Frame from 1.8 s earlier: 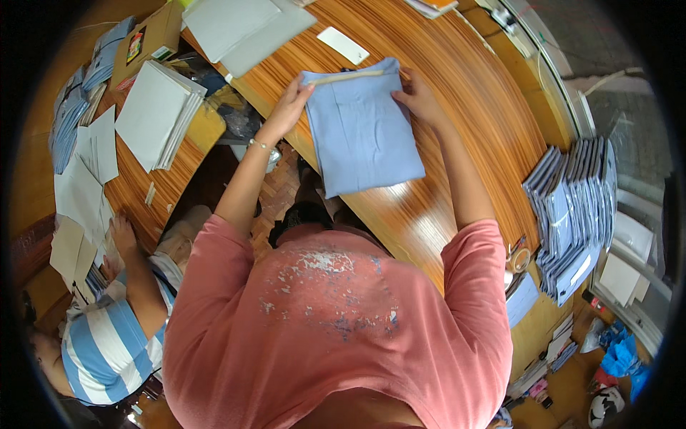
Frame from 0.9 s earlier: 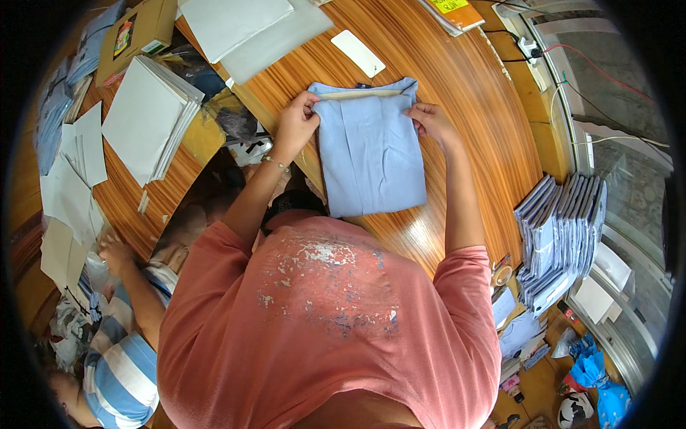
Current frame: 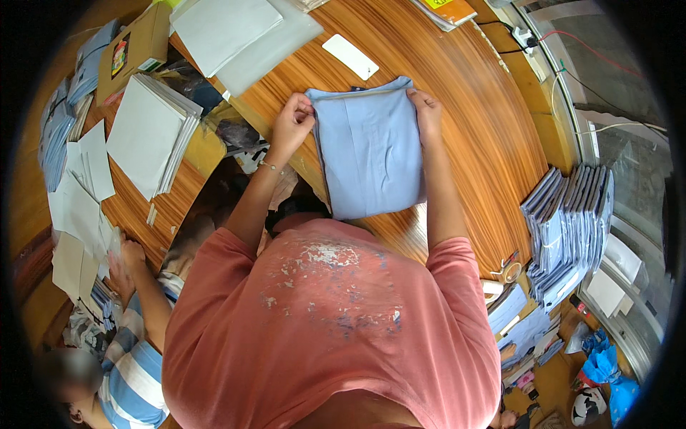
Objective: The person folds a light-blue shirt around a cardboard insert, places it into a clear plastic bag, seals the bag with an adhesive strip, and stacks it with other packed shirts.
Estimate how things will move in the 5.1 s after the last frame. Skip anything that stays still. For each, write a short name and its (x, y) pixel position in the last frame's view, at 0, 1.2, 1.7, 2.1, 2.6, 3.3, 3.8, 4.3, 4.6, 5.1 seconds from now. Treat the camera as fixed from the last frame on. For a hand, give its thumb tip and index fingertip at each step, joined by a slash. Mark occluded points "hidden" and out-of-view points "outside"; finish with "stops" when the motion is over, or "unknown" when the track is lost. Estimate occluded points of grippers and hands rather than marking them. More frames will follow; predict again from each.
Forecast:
light-blue folded shirt: (369, 148) (368, 149) (363, 144) (375, 141) (435, 202) (408, 195) (418, 206) stops
navy and white hang tag: (350, 57) (350, 57) (350, 57) (350, 57) (350, 57) (350, 57) (406, 216) (409, 209) (408, 199) (424, 210)
left hand: (314, 111)/(312, 107) (311, 90)/(313, 97) (322, 91)/(303, 88) (338, 82)/(328, 75) (346, 188)/(357, 188) (326, 197)/(323, 190) (389, 226)/(391, 212) (399, 220)/(402, 213) (409, 206)/(411, 205) (394, 211)/(399, 212)
right hand: (409, 90)/(403, 93) (405, 88)/(401, 92) (404, 87)/(415, 79) (427, 94)/(434, 94) (415, 263)/(416, 257) (379, 250)/(391, 251) (418, 247)/(418, 248) (404, 235)/(403, 232) (396, 225)/(399, 217) (413, 219)/(413, 217)

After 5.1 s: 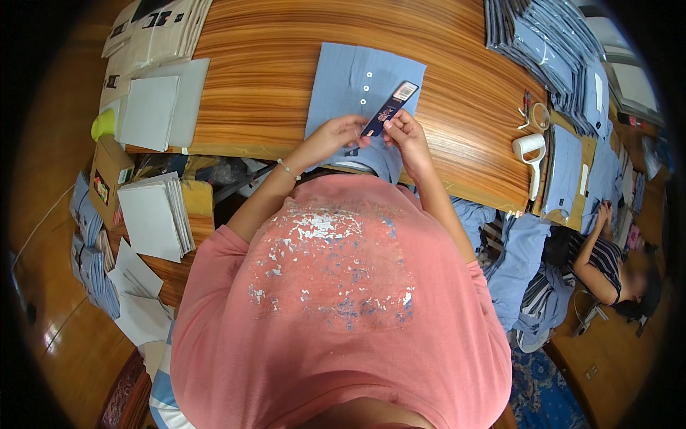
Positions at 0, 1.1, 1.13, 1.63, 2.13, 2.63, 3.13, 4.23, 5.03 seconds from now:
navy and white hang tag: (390, 109) (392, 118) (392, 119) (382, 101) (379, 101) (368, 118) stops
clear plastic bag: hidden hidden hidden hidden hidden (200, 88) (190, 95) (367, 9) (371, 11)
left hand: (360, 128)/(368, 127) (342, 139)/(342, 136) (344, 140)/(344, 136) (350, 142)/(357, 130) (338, 151)/(347, 144) (200, 117)/(193, 122) (180, 118)/(180, 119) (337, 37)/(342, 40) (336, 51)/(334, 46)
right hand: (383, 123)/(382, 120) (389, 129)/(384, 125) (389, 129)/(384, 124) (387, 116)/(393, 101) (387, 117)/(399, 96) (244, 108)/(239, 101) (202, 112)/(192, 103) (407, 49)/(400, 48) (414, 61)/(417, 64)

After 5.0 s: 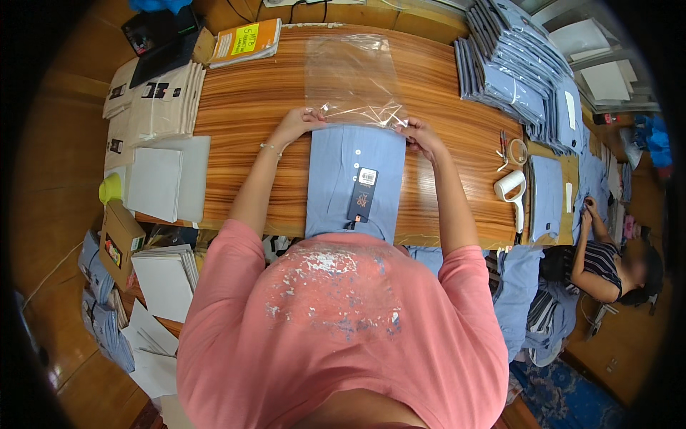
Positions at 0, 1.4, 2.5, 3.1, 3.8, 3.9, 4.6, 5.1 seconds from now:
light-blue folded shirt: (354, 180) (354, 180) (354, 180) (354, 180) (343, 135) (344, 135) (342, 129) (343, 129)
navy and white hang tag: (362, 195) (362, 195) (362, 195) (362, 195) (362, 195) (362, 195) (356, 130) (359, 124)
clear plastic bag: (352, 82) (357, 104) (348, 170) (347, 180) (344, 138) stops
left hand: (325, 125)/(322, 119) (317, 156)/(320, 134) (308, 220)/(308, 214) (307, 229)/(304, 231) (302, 176)/(294, 159) (310, 181)/(305, 160) (363, 191)/(357, 159) (366, 184)/(356, 152)
right hand: (396, 126)/(399, 129) (397, 158)/(397, 151) (386, 224)/(388, 225) (386, 231)/(391, 236) (389, 174)/(393, 167) (376, 179)/(378, 170) (372, 195)/(369, 189) (370, 200)/(368, 195)

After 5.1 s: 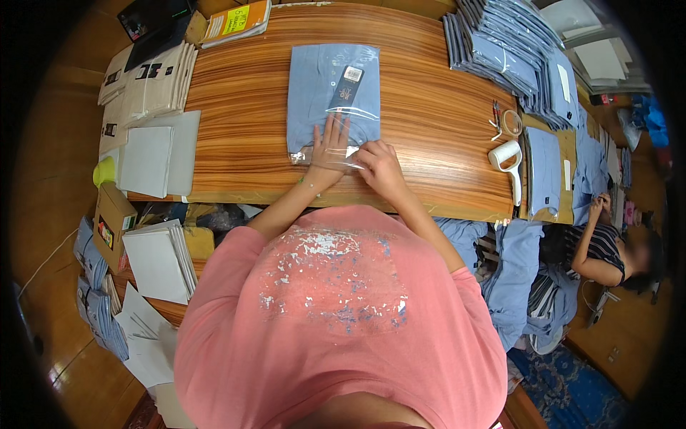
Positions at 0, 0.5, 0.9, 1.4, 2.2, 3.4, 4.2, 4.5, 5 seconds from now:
light-blue folded shirt: (332, 99) (332, 101) (332, 100) (332, 99) (331, 100) (328, 104) (324, 107) stops
left hand: (356, 153)/(345, 120) (351, 161)/(338, 128) (354, 156)/(341, 126) (360, 138)/(341, 110) (357, 138)/(345, 111) (342, 165)/(344, 145) (363, 166)/(344, 127) (358, 166)/(341, 125) (336, 149)/(328, 125)
right hand: (359, 165)/(356, 160) (369, 150)/(374, 140) (373, 144)/(382, 125) (374, 145)/(379, 123) (356, 119)/(350, 108) (351, 122)/(345, 107) (363, 121)/(360, 108) (370, 158)/(374, 140) (346, 144)/(342, 138)

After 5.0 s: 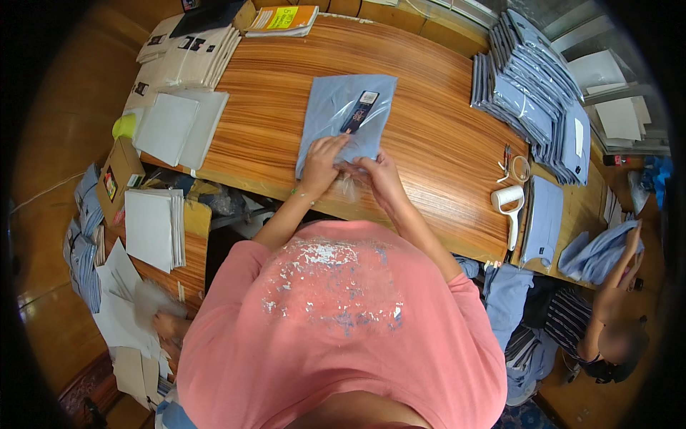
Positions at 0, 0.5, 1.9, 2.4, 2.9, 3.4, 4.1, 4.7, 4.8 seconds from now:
light-blue folded shirt: (343, 121) (361, 108) (358, 94) (358, 96) (359, 101) (358, 106) stops
clear plastic bag: (344, 127) (360, 115) (363, 105) (361, 108) (357, 119) stops
left hand: (346, 160)/(343, 135) (348, 152)/(355, 148) (351, 160)/(353, 142) (351, 167)/(354, 144) (317, 178)/(322, 171) (307, 154)/(310, 152) (298, 145)/(306, 141) (308, 156)/(313, 148) (310, 157)/(316, 149)
right hand: (355, 156)/(353, 150) (382, 150)/(398, 136) (361, 132)/(351, 116) (358, 137)/(352, 123) (354, 142)/(353, 124) (305, 171)/(305, 164) (409, 295)/(413, 289) (392, 177)/(390, 170) (391, 178)/(389, 171)

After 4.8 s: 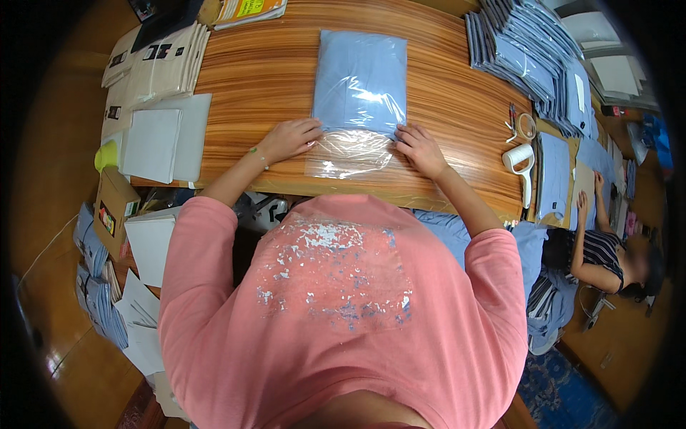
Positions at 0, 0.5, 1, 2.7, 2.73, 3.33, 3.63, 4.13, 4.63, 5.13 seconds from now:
light-blue folded shirt: (360, 83) (361, 83) (361, 80) (359, 79) (360, 77) (369, 50) (385, 42) (377, 97) (378, 88) (376, 96)
clear plastic bag: (359, 99) (360, 98) (361, 80) (359, 79) (360, 77) (369, 50) (385, 41) (377, 98) (377, 90) (375, 98)
left hand: (314, 142)/(319, 133) (316, 144)/(317, 136) (311, 100)/(312, 98) (312, 95)/(312, 79) (311, 95)/(312, 80) (330, 88)/(336, 66) (339, 27)/(333, 17) (373, 48)/(368, 37) (370, 53)/(368, 45) (369, 55)/(366, 46)
right hand: (402, 151)/(399, 144) (404, 150)/(402, 145) (407, 105)/(405, 106) (403, 101)/(404, 91) (404, 101)/(405, 92) (392, 94)/(386, 85) (450, 41)/(450, 34) (380, 45)/(383, 36) (374, 53)/(375, 44) (372, 54)/(373, 47)

